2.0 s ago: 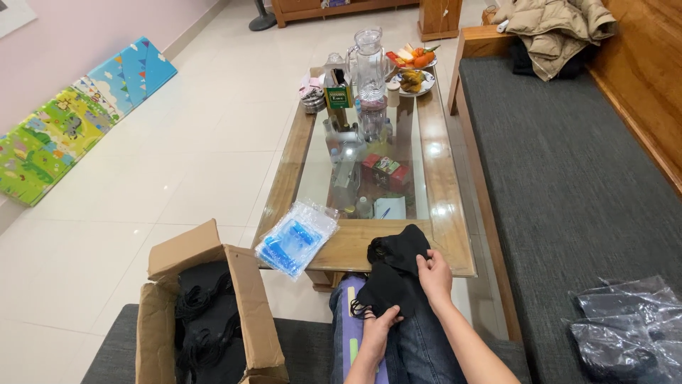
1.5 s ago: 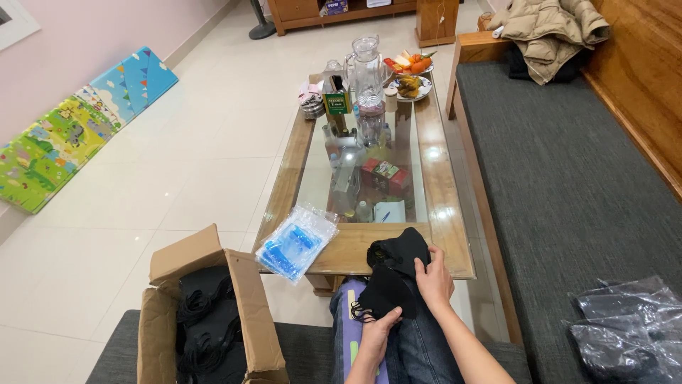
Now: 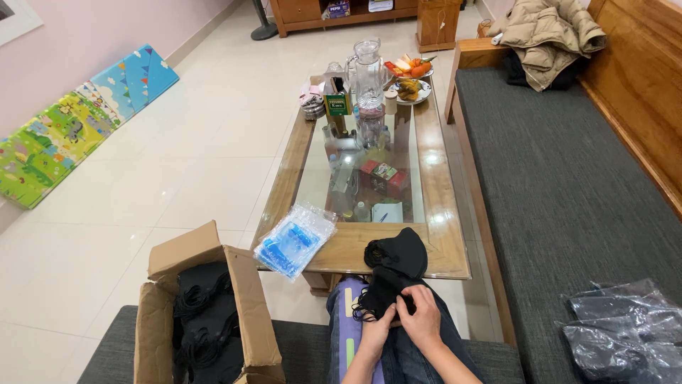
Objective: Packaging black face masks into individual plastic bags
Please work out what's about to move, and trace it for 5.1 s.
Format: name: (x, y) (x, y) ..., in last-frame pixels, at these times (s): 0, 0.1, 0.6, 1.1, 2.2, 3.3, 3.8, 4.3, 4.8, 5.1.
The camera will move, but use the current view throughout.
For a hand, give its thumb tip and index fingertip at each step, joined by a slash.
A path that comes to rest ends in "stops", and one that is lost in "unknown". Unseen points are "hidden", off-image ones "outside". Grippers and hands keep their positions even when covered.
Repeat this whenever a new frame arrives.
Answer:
black face mask: hidden hidden (387, 285) (387, 258) (400, 252) stops
right hand: (400, 297)/(402, 298) (401, 297)/(401, 293) (407, 291)/(407, 289) (403, 264)/(403, 262) (403, 279)/(405, 270) (399, 296)/(400, 294) (401, 297)/(399, 288) (401, 298)/(398, 291) (402, 295)/(396, 289) (403, 285)/(399, 280)

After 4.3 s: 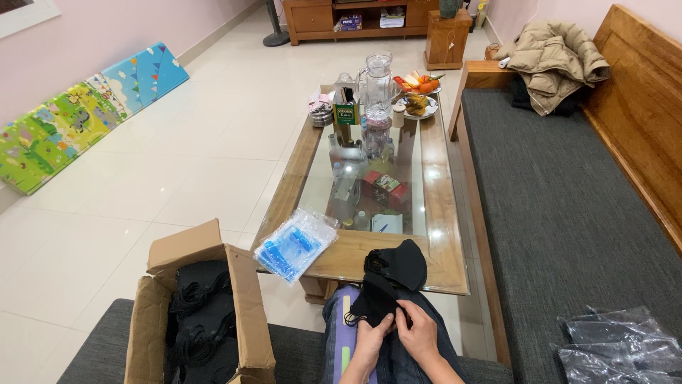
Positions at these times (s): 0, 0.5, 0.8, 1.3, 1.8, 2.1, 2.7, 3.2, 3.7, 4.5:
black face mask: hidden (376, 303) (379, 294) (402, 264) stops
right hand: (399, 310)/(395, 302) (400, 307)/(394, 300) (402, 296)/(398, 291) (419, 275)/(421, 273) (416, 276)/(429, 270) (396, 305)/(396, 294) (395, 309)/(396, 293) (394, 309)/(397, 290) (389, 301)/(391, 281) (394, 308)/(394, 302)

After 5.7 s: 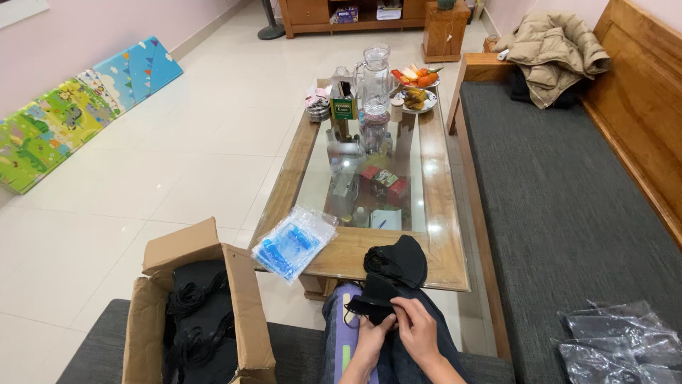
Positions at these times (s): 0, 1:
black face mask: (372, 305) (400, 259)
right hand: (396, 306)/(390, 300) (417, 276)/(424, 262)

